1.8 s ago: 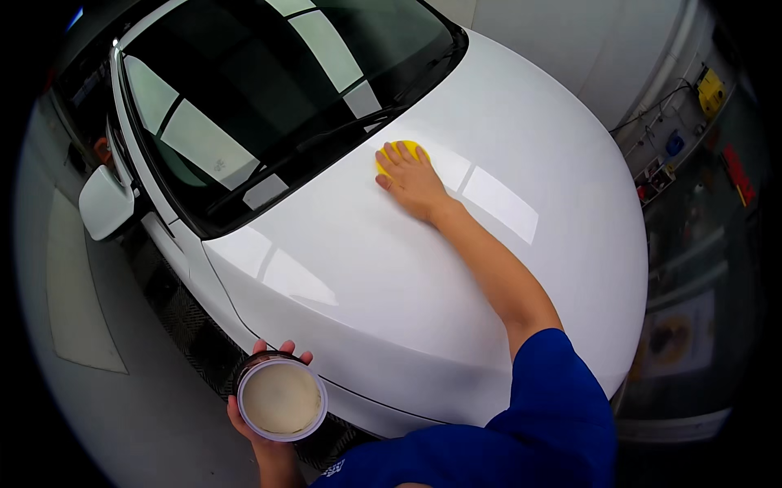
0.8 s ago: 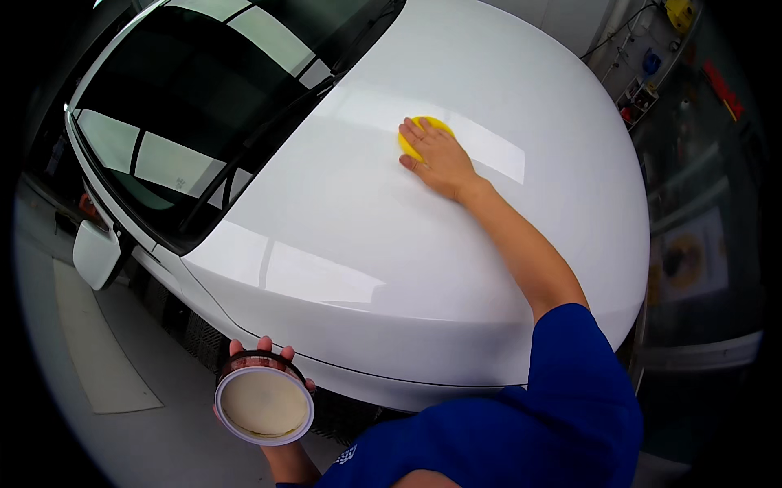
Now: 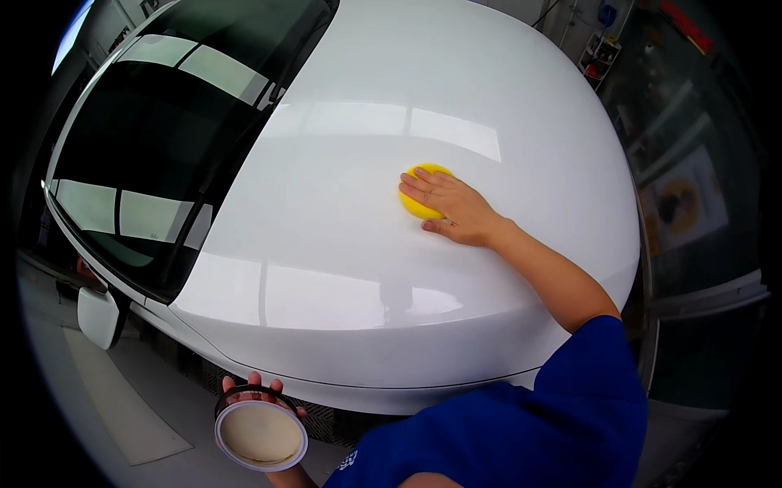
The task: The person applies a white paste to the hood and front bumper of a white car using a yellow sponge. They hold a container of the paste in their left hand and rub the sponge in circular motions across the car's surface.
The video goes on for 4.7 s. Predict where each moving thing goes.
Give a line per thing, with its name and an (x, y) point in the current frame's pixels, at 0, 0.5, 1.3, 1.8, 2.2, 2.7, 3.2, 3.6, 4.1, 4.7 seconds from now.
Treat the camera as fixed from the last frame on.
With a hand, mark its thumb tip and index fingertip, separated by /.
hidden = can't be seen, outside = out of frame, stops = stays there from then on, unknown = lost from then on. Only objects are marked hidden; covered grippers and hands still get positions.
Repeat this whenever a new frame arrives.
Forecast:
round yellow sponge: (426, 192) (488, 135) (488, 184) (545, 211) (551, 191) (528, 211) (565, 235) (579, 217) (586, 217) (613, 219)
open red tub of white paste: (260, 431) (253, 427) outside (337, 449) (357, 445) (524, 475) (536, 457) (516, 454) (544, 430) (580, 442)
left hand: (223, 423)/(222, 376) (215, 423)/(215, 367) outside/(295, 453) (299, 449)/(299, 393) (320, 447)/(316, 390) outside/(482, 451) (529, 484)/(510, 433) (506, 476)/(488, 425) (541, 456)/(532, 393) (604, 461)/(567, 403)
right hand: (417, 218)/(405, 182) (464, 159)/(465, 129) (470, 209)/(465, 173) (534, 230)/(529, 198) (537, 205)/(535, 174) (516, 239)/(510, 204) (557, 259)/(552, 226) (570, 236)/(569, 206) (574, 234)/(575, 207) (606, 227)/(605, 206)

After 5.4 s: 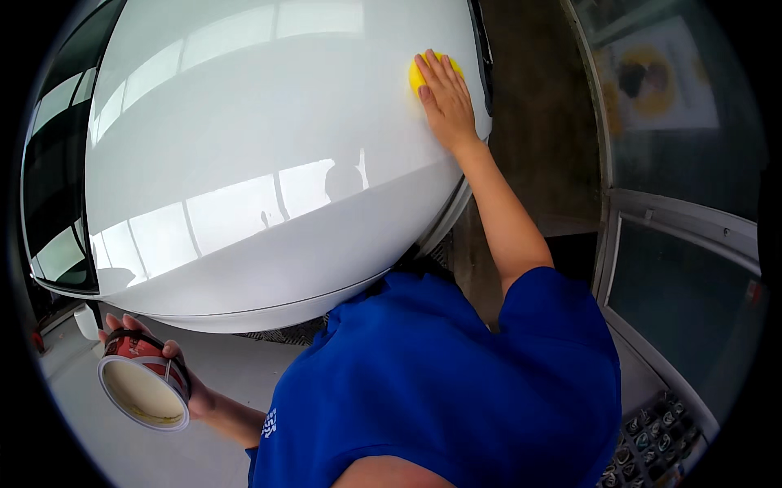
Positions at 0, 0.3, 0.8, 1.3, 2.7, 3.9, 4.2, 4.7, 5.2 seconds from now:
round yellow sponge: (435, 78) (441, 99) (468, 72) (471, 113) (387, 197) (277, 164) (265, 190) (193, 189) (209, 216)
open red tub of white paste: (145, 384) (147, 385) (152, 376) (151, 378) (195, 434) (191, 409) (206, 417) (211, 437) (181, 418)
left hand: (121, 398)/(103, 328) (123, 401)/(102, 334) (126, 386)/(110, 322) (125, 387)/(109, 320) (177, 445)/(152, 398) (178, 416)/(168, 386) (192, 423)/(182, 395) (200, 446)/(181, 414) (171, 426)/(156, 398)
right hand: (417, 87)/(419, 58) (422, 113)/(425, 81) (456, 79)/(460, 53) (470, 126)/(466, 95) (372, 211)/(372, 170) (270, 189)/(268, 146) (265, 211)/(254, 171) (195, 212)/(180, 178) (204, 229)/(197, 195)

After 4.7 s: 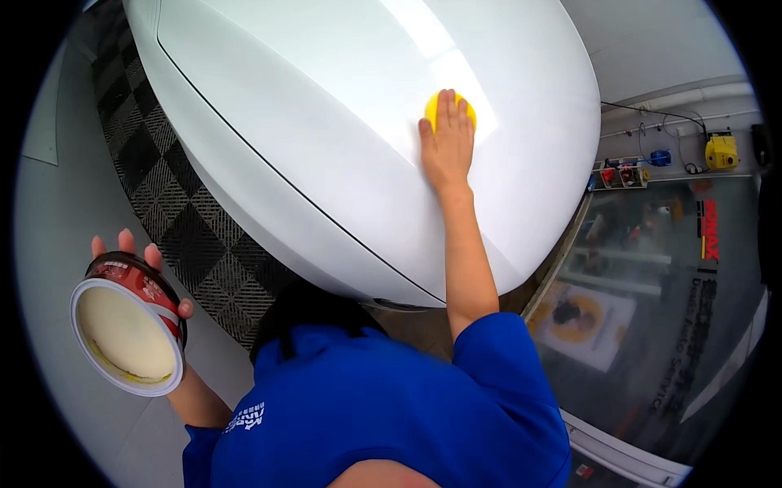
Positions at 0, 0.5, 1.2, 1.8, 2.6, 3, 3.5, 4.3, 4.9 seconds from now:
round yellow sponge: (450, 115) (431, 140) (396, 108) (385, 50) (366, 57) (334, 45) outside outside outside
open red tub of white paste: (128, 329) (74, 232) (58, 143) (59, 123) (53, 137) (51, 139) (50, 131) hidden hidden
left hand: (92, 328)/(97, 236) (48, 226)/(70, 157) (46, 131)/(73, 91) unknown
right hand: (421, 120)/(447, 93) (417, 140)/(434, 115) (384, 95)/(413, 83) (356, 56)/(392, 43) (343, 51)/(373, 37) (313, 45)/(343, 22) outside outside outside

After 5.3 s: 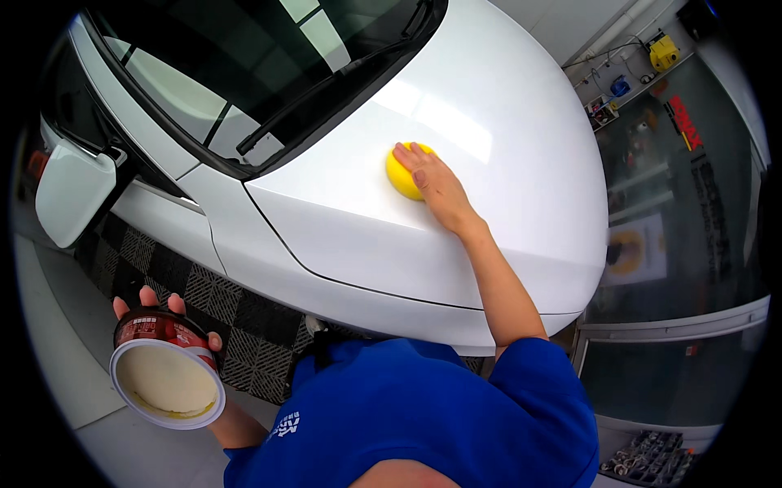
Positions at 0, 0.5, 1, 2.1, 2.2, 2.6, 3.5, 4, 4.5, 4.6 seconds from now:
round yellow sponge: (412, 170) (425, 123) (412, 86) (345, 183) (401, 132) (317, 181) (324, 227) (390, 170) (395, 140) (365, 167)
open red tub of white paste: (167, 373) (167, 373) (169, 406) (192, 442) (188, 439) (188, 443) (187, 437) (187, 423) (185, 407) (189, 408)
left hand: (132, 382)/(120, 289) (136, 391)/(120, 288) (145, 423)/(117, 348) (164, 457)/(134, 387) (161, 453)/(133, 385) (164, 454)/(137, 395) (157, 445)/(136, 386) (158, 430)/(139, 367) (151, 415)/(141, 347) (153, 416)/(142, 348)
right hand: (410, 161)/(402, 140) (404, 133)/(408, 105) (395, 89)/(397, 70) (342, 191)/(340, 150) (379, 143)/(383, 113) (290, 221)/(295, 163) (300, 256)/(305, 208) (366, 188)/(374, 153) (373, 157)/(382, 129) (359, 178)/(364, 146)

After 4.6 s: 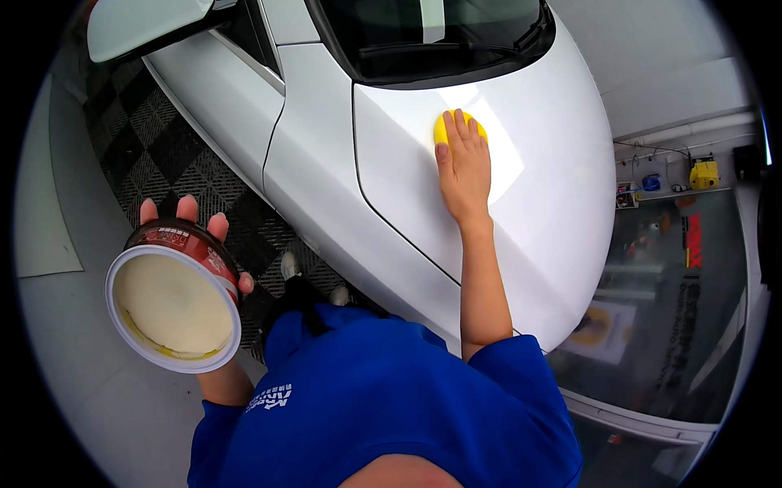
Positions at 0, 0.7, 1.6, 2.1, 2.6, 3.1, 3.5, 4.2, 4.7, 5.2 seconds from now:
round yellow sponge: (459, 133) (429, 144) (455, 220) (528, 198) (514, 170) (434, 193) (453, 244) (539, 191) (490, 244) (477, 278)
open red tub of white paste: (174, 300) (188, 303) (201, 295) (204, 287) (224, 281) (239, 294) (250, 285) (284, 269) (323, 317) (338, 350)
left hand: (118, 295)/(145, 200) (134, 292)/(165, 201) (148, 280)/(184, 203) (155, 268)/(196, 182) (168, 266)/(219, 175) (173, 285)/(222, 177) (193, 266)/(244, 171) (229, 261)/(295, 153) (269, 312)/(328, 198) (306, 344)/(345, 253)
right hand: (454, 139)/(463, 115) (402, 162)/(416, 126) (444, 226)/(452, 195) (525, 193)/(523, 176) (502, 177)/(505, 156) (413, 210)/(424, 176) (445, 261)/(450, 229) (527, 200)/(533, 176) (481, 259)/(497, 226) (463, 286)/(480, 256)

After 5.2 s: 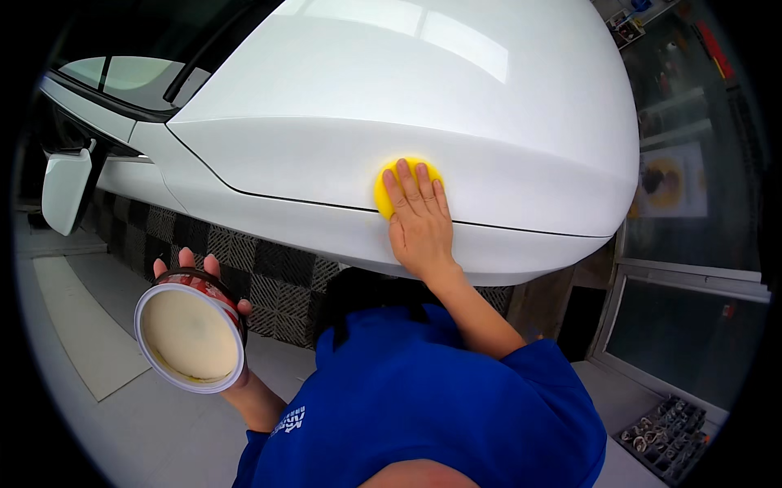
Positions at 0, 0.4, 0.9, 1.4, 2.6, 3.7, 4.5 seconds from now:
round yellow sponge: (408, 190) (497, 164) (516, 76) (454, 162) (573, 136) (541, 202) (588, 142)
open red tub of white paste: (191, 333) (177, 300) (173, 246) (210, 247) (337, 294) (425, 417) (478, 370)
left hand: (147, 330)/(156, 256) (136, 294)/(152, 227) (131, 240)/(161, 173) (161, 216)/(210, 150) (288, 278)/(326, 204) (382, 432)/(397, 364) (452, 390)/(471, 308)
right hand: (401, 208)/(389, 165) (483, 178)/(489, 137) (506, 87)/(504, 60) (462, 180)/(462, 137) (564, 139)/(563, 112) (531, 214)/(530, 183) (577, 151)/(578, 124)

